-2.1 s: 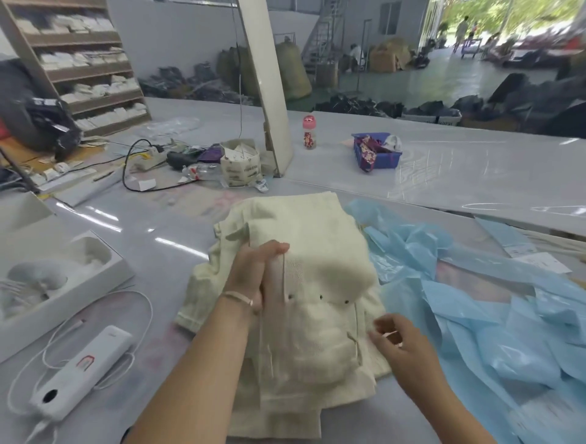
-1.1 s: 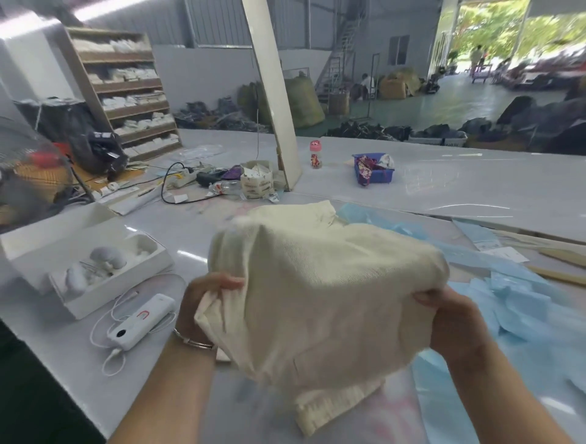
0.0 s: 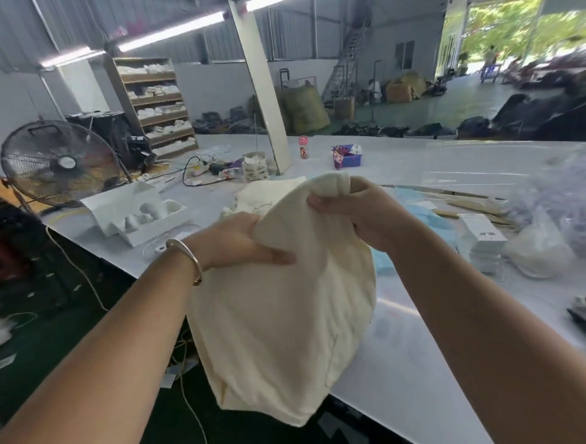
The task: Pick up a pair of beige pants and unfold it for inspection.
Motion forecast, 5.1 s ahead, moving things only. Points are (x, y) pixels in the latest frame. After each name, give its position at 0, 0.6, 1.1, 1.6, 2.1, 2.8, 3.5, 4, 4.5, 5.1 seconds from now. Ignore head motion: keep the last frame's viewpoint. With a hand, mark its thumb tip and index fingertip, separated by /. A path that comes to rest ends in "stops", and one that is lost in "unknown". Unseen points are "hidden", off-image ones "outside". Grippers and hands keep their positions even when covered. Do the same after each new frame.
beige pants: (288, 302) (355, 210) (420, 284) (408, 387) (399, 381) (372, 366) (363, 364) (360, 365) (359, 368) (388, 363)
left hand: (295, 258)/(284, 247) (404, 99)/(411, 117) (355, 184)/(368, 187) (308, 282)/(312, 262) (323, 293)/(334, 286) (452, 333)/(445, 340) (438, 351)/(448, 348) (436, 352)/(445, 353) (437, 354)/(448, 353) (418, 244)/(416, 242)
right hand: (310, 203)/(304, 197) (450, 218)/(447, 223) (529, 236)/(529, 229) (397, 334)/(413, 315) (419, 334)/(414, 319) (448, 346)/(444, 342) (458, 345)/(451, 337) (458, 355)/(447, 341) (467, 365)/(460, 355) (463, 286)/(456, 274)

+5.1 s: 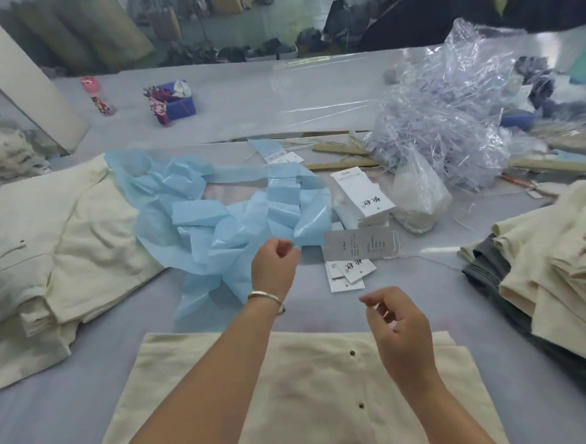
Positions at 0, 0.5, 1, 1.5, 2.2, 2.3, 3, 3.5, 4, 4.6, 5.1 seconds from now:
small white sticker label: hidden hidden (288, 249) (294, 247) (295, 268) (293, 270) (281, 260) (322, 234) (308, 245) (287, 250) (290, 240)
white printed hang tag: (358, 244) (358, 244) (358, 244) (358, 244) (358, 244) (358, 244) (358, 244) (358, 244) (358, 244) (369, 229) (387, 226)
left hand: (297, 248)/(293, 246) (294, 234)/(297, 223) (279, 286)/(281, 291) (295, 244)/(288, 256) (284, 255)/(293, 254) (282, 249)/(291, 257) (275, 246)/(283, 257) (264, 235)/(248, 224) (301, 253)/(302, 254) (281, 255)/(281, 257) (294, 267)/(287, 252)
right hand: (372, 311)/(360, 304) (345, 293)/(338, 282) (300, 259)/(298, 256) (277, 276)/(280, 258) (292, 253)/(292, 244) (289, 259)/(289, 251) (286, 261)/(284, 259) (341, 247)/(339, 232) (329, 271)/(327, 256) (352, 237)/(339, 217) (379, 253)/(375, 240)

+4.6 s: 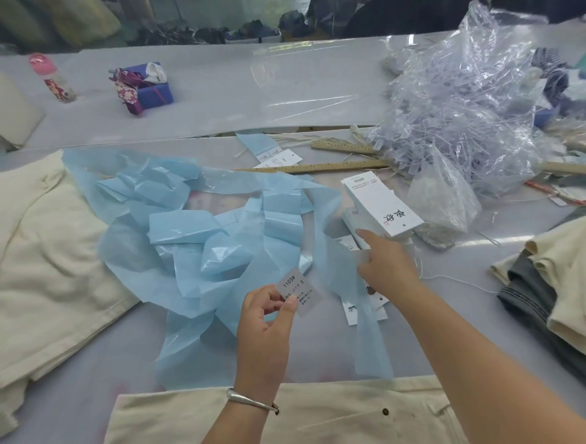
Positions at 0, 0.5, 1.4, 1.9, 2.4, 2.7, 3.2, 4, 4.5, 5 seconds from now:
small white sticker label: (299, 290) (308, 285) (390, 338) (486, 400) (462, 443) outside outside outside outside outside
white printed hang tag: (389, 252) (429, 260) outside outside outside outside outside outside outside outside
left hand: (291, 297)/(293, 302) (316, 322)/(304, 302) (462, 431)/(423, 352) outside/(475, 399) outside outside outside outside outside outside
right hand: (372, 264)/(352, 237) (422, 297)/(418, 282) outside outside outside outside outside outside outside outside

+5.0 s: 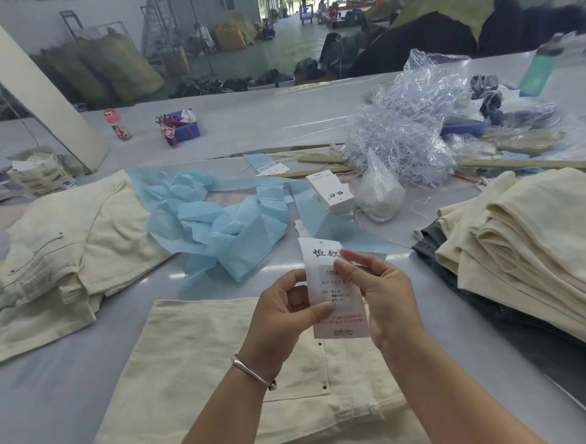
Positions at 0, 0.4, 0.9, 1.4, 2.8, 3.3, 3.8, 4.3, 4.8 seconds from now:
small white sticker label: (336, 287) (328, 297) (301, 318) (284, 296) (338, 340) (408, 354) hidden hidden hidden
white printed hang tag: (333, 288) (327, 294) (300, 315) (284, 293) (337, 338) (405, 347) (420, 352) (417, 356) (405, 372)
thin white tag string: hidden hidden hidden (360, 253) (363, 303) (384, 299) (395, 308) (394, 303) (386, 311)
left hand: (332, 306)/(325, 276) (336, 287)/(333, 285) (307, 297)/(308, 304) (285, 273)/(293, 284) (322, 309)/(328, 310) (386, 299)/(396, 306) (386, 313)/(391, 316) (385, 304)/(385, 310) (382, 310)/(379, 314)
right hand: (336, 265)/(339, 251) (333, 270)/(332, 256) (350, 278)/(347, 274) (361, 252)/(362, 259) (352, 286)/(351, 290) (388, 295)/(387, 298) (403, 306)/(400, 312) (400, 306)/(386, 289) (397, 313)/(398, 319)

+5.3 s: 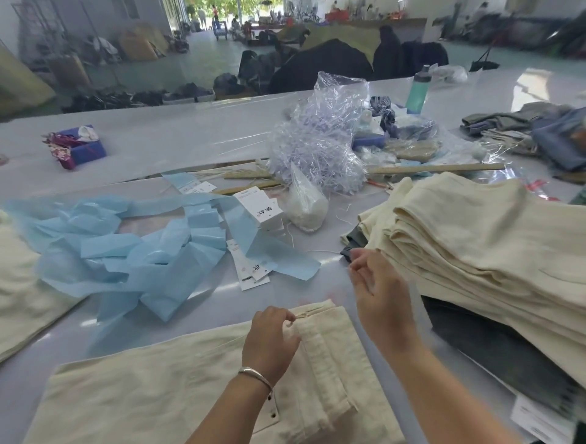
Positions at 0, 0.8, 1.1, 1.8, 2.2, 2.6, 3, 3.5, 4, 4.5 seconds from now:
small white sticker label: hidden (402, 320) (388, 298) hidden hidden hidden hidden hidden hidden hidden
white printed hang tag: (419, 311) (388, 315) (378, 295) (391, 298) (334, 300) (342, 284) (355, 309) (361, 315) (356, 311) (356, 311)
thin white tag string: (362, 270) (295, 309) (290, 311) (306, 303) (308, 298) (306, 301) (313, 311) stops
left hand: (297, 326)/(295, 314) (290, 307)/(292, 311) (288, 308)/(287, 303) (296, 286)/(298, 290) (300, 287)/(305, 284) (295, 295)/(300, 293) (307, 308)/(310, 310) (317, 311)/(319, 313) (313, 307)/(315, 308) (314, 312)/(316, 313)
right hand: (353, 270)/(350, 269) (296, 307)/(294, 311) (292, 313)/(289, 309) (373, 325)/(360, 305) (343, 299)/(334, 294) (330, 299)/(316, 301) (328, 316)/(320, 309) (325, 319)/(323, 312) (322, 311)/(321, 310) (320, 314)/(318, 309)

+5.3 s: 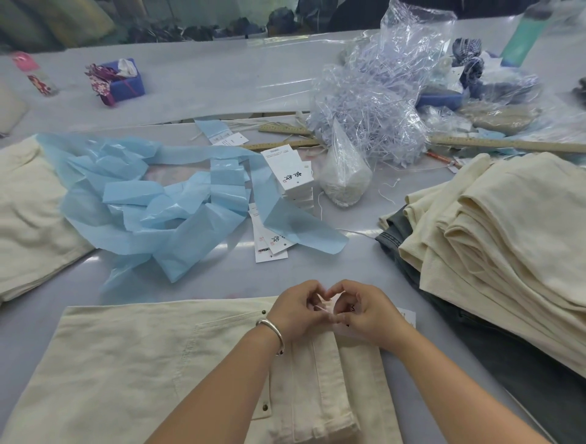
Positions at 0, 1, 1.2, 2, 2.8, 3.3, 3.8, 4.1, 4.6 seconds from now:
beige pants: (211, 375) outside outside outside outside hidden hidden hidden hidden
beige pants: (13, 157) (13, 157) (13, 157) (13, 157) (13, 157) outside outside outside outside
white printed hang tag: (380, 320) (366, 401) hidden hidden hidden hidden hidden hidden hidden
left hand: (339, 317)/(329, 302) (89, 435)/(68, 442) (143, 408)/(136, 414) outside (391, 249)/(410, 246) outside outside outside outside
right hand: (333, 319)/(327, 301) (228, 389)/(246, 354) (280, 382)/(293, 357) outside (431, 252)/(448, 257) (45, 283)/(40, 280) (4, 259)/(21, 237) (31, 218)/(77, 210) (10, 202)/(11, 215)

